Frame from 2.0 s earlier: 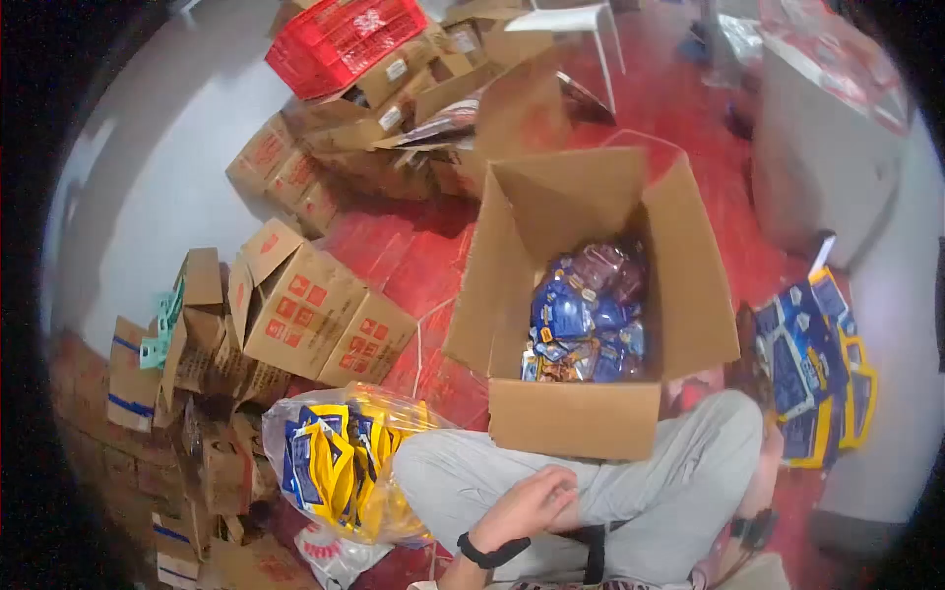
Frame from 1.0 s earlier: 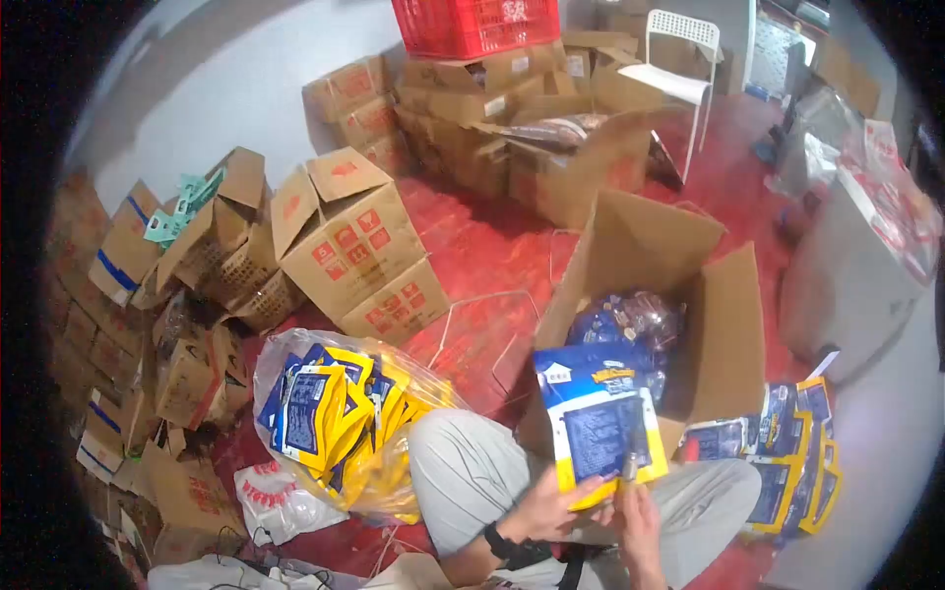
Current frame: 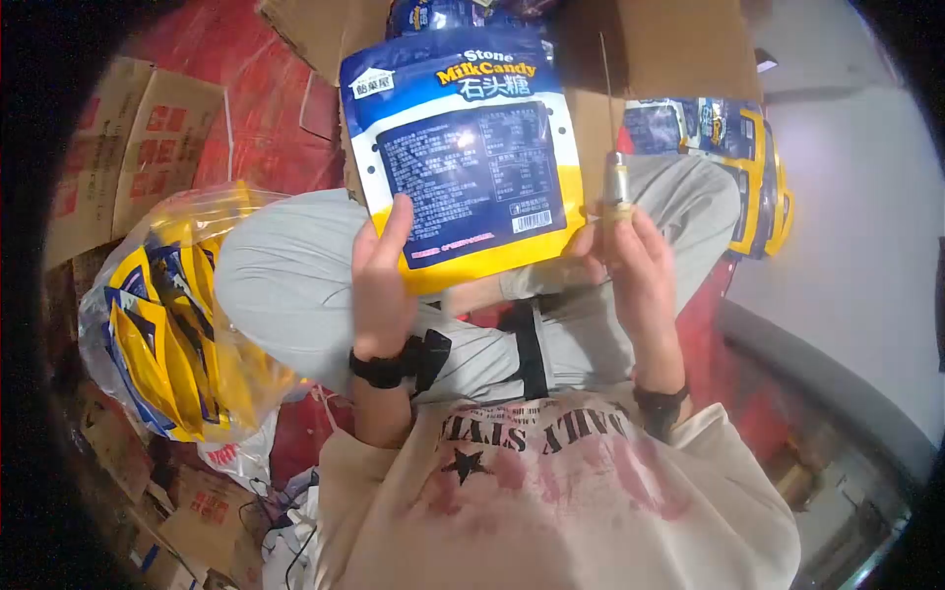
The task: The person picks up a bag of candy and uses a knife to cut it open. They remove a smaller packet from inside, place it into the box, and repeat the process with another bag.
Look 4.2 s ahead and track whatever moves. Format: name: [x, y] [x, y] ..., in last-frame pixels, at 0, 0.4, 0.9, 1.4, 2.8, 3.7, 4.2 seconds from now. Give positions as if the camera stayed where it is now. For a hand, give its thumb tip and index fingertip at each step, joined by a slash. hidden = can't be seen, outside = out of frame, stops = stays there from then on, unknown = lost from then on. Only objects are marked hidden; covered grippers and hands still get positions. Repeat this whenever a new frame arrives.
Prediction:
blue and yellow milk candy pouch: [461, 159] [464, 164] [469, 168] [466, 161] [489, 144] [475, 169] [467, 172]
knife with wooden handle: [614, 162] [599, 238] [612, 290] [664, 278] [572, 134] [598, 122] hidden
left hand: [396, 198]/[427, 196] [407, 201]/[428, 193] [429, 236]/[431, 196] [431, 241]/[426, 204] [487, 209]/[470, 187] [431, 194]/[418, 194] [391, 189]/[386, 177]
right hand: [623, 220]/[588, 207] [649, 281]/[623, 290] [660, 328]/[666, 329] [709, 296]/[712, 314] [615, 169]/[638, 139] [696, 160]/[697, 139] [722, 175]/[705, 140]

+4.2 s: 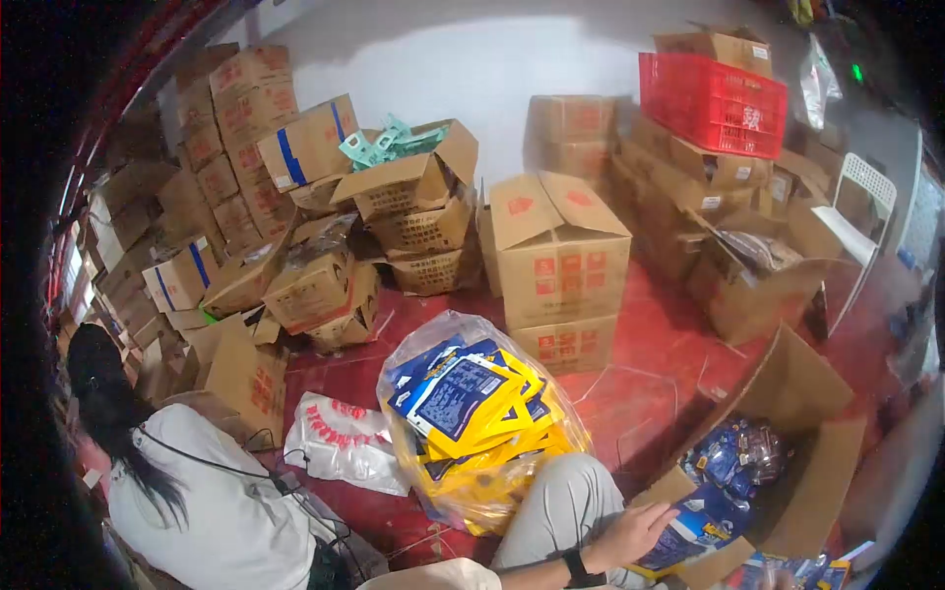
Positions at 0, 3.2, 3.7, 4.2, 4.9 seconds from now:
blue and yellow milk candy pouch: [694, 531] [679, 539] [668, 546] [669, 542] [674, 552]
left hand: [671, 516]/[670, 511] [661, 529]/[651, 530] [669, 533]/[655, 529] [677, 520]/[669, 504] [672, 531]/[680, 517]
right hand: [770, 577]/[774, 566] [729, 589]/[735, 580] outside outside outside

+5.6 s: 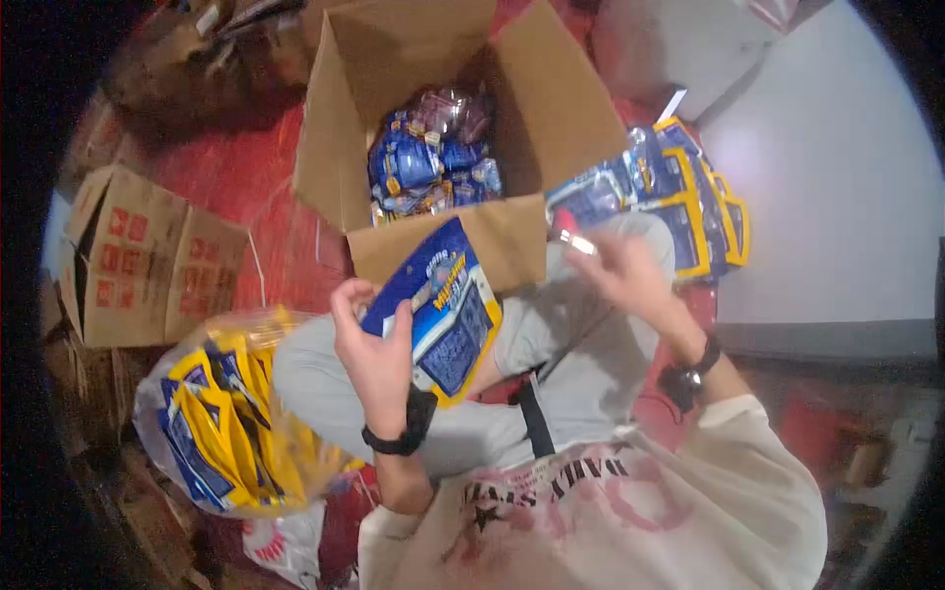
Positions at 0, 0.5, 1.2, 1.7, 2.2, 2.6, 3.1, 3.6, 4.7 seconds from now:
blue and yellow milk candy pouch: [443, 313] [440, 319] [442, 317] [432, 317] [429, 327] [454, 352] [453, 369] [450, 340] [480, 365]
bunch of small blue and brown candy packets: hidden hidden hidden hidden [466, 335] [485, 353] [491, 366] [479, 349] [514, 339]
left hand: [403, 305]/[372, 286] [412, 320]/[376, 295] [420, 325]/[413, 316] [412, 323]/[412, 329] [374, 293]/[370, 298] [418, 309]/[413, 296] [424, 316]/[420, 307] [413, 324]/[402, 310] [420, 412]/[414, 407]
right hand: [570, 258]/[579, 246] [694, 223]/[689, 227] [531, 310]/[516, 286] [456, 361]/[453, 346] [524, 382]/[510, 372] [552, 391]/[534, 379] [490, 363]/[443, 338] [480, 354]/[455, 348] [524, 359]/[502, 335]

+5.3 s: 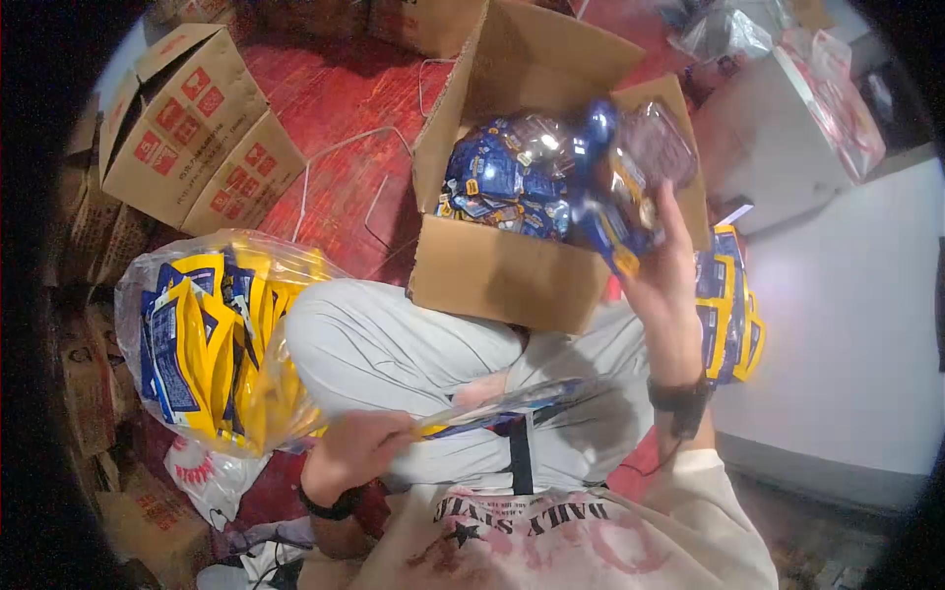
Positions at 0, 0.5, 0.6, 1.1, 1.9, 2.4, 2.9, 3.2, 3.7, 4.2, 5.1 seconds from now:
blue and yellow milk candy pouch: [499, 409] [481, 381] [484, 358] [384, 317] [150, 377] [195, 327] [206, 330] [201, 337] [203, 323] [213, 360] [213, 360]
bunch of small blue and brown candy packets: [628, 184] [524, 165] stops
clear plastic sack of empty pouches: [222, 339] [222, 339] [222, 339] [222, 339] [226, 345] [228, 342] [185, 373] [185, 388] [195, 383] [237, 372] [209, 375]
left hand: [411, 441]/[410, 430] [378, 414]/[378, 413] [371, 406]/[370, 410] [378, 411]/[362, 377] [189, 407]/[142, 404] [246, 333]/[209, 300] [259, 355]/[223, 310] [261, 353]/[216, 306] [256, 327]/[208, 296] [190, 393]/[159, 351] [68, 382]/[82, 384]
right hand: [661, 191]/[623, 180] [652, 336]/[524, 324] [658, 329]/[562, 310] [442, 393]/[436, 348] [272, 368]/[253, 352] [281, 362]/[279, 346] [242, 503]/[227, 487] [310, 561]/[278, 550] [326, 552]/[318, 542] [357, 536]/[364, 514] [402, 491]/[388, 479]

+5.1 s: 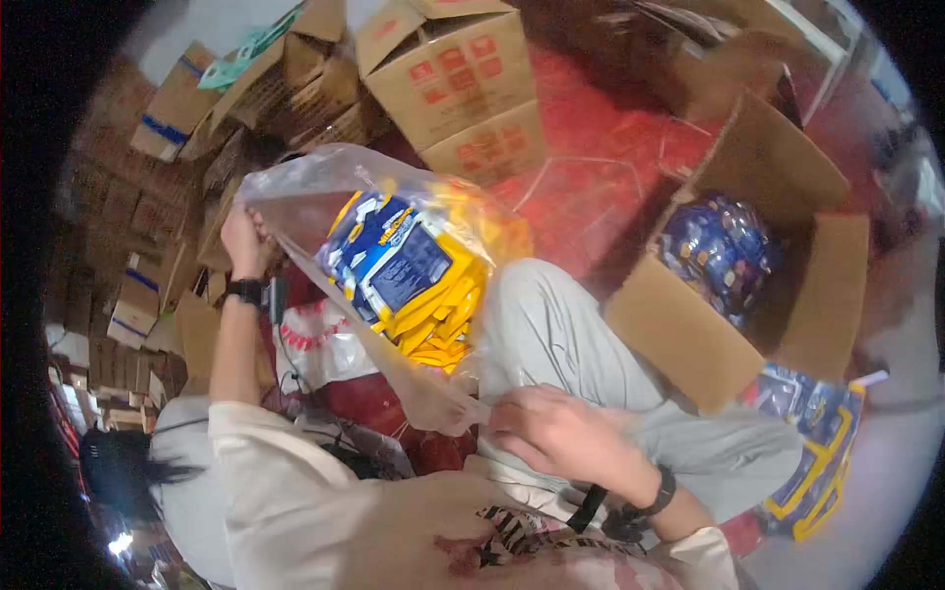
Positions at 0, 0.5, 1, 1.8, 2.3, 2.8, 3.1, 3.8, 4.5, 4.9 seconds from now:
knife with wooden handle: hidden hidden hidden hidden hidden [874, 483] [839, 574] [717, 404] [708, 383] [693, 407]
blue and yellow milk candy pouch: [797, 475] [797, 475] [797, 475] [797, 475] [790, 462] [855, 422] [863, 426] [692, 358] [668, 369] [662, 369]
clear plastic sack of empty pouches: [396, 273] [428, 256] stops
left hand: [239, 200]/[253, 209] [493, 401]/[520, 392] [568, 473]/[601, 467] [604, 470]/[624, 436] [589, 453]/[603, 424] [619, 447]/[628, 430] [681, 439]/[698, 415] [637, 327]/[637, 320] [648, 335]/[645, 331] [649, 333]/[646, 326]
right hand: [507, 440]/[504, 424] [759, 461]/[758, 456] [765, 437]/[761, 440] [724, 462]/[723, 467] [749, 442]/[746, 449] [847, 472]/[838, 483] [836, 525]/[836, 528] [700, 418]/[712, 411] [708, 406]/[722, 393] [703, 420]/[719, 412]

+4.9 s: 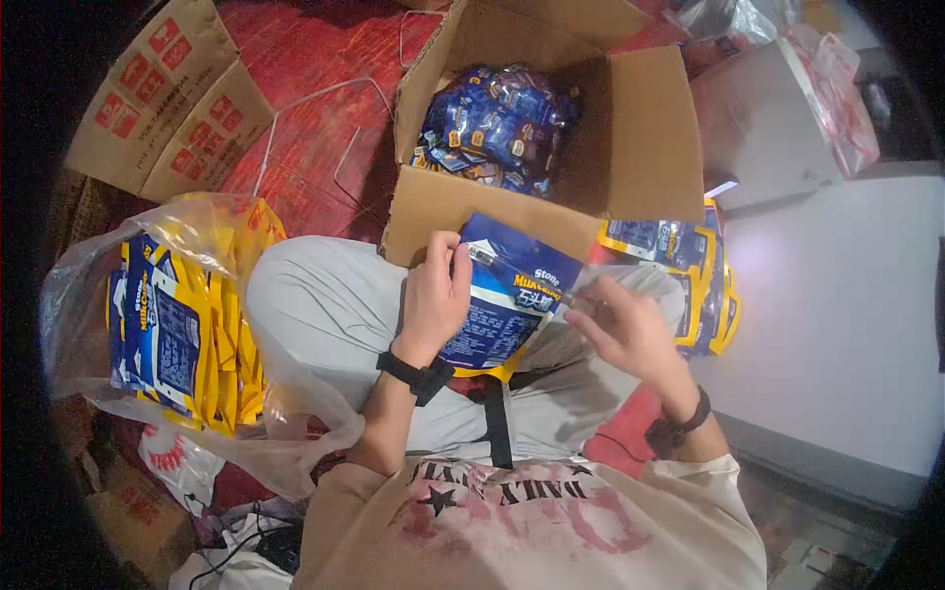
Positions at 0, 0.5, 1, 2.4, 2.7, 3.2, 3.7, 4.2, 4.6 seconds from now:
knife with wooden handle: [558, 307] [549, 302] [566, 326] [654, 332] [586, 307] [505, 287] [508, 302] [532, 315] [551, 346]
blue and yellow milk candy pouch: [502, 299] [493, 303] [460, 279] [482, 285] [480, 286] [479, 282] [513, 289] [658, 316] [683, 334]
left hand: [462, 249]/[455, 242] [453, 248]/[446, 238] [403, 277]/[404, 258] [397, 236]/[398, 227] [384, 225]/[389, 221] [387, 232]/[389, 216] [418, 260]/[416, 245] [461, 308]/[465, 297] [502, 317]/[478, 313]
right hand: [578, 315]/[591, 299] [571, 328]/[576, 312] [595, 349]/[602, 317] [670, 353]/[686, 335] [601, 334]/[607, 311] [532, 315]/[531, 286] [524, 329]/[535, 309] [548, 341]/[557, 304] [573, 375]/[578, 339]

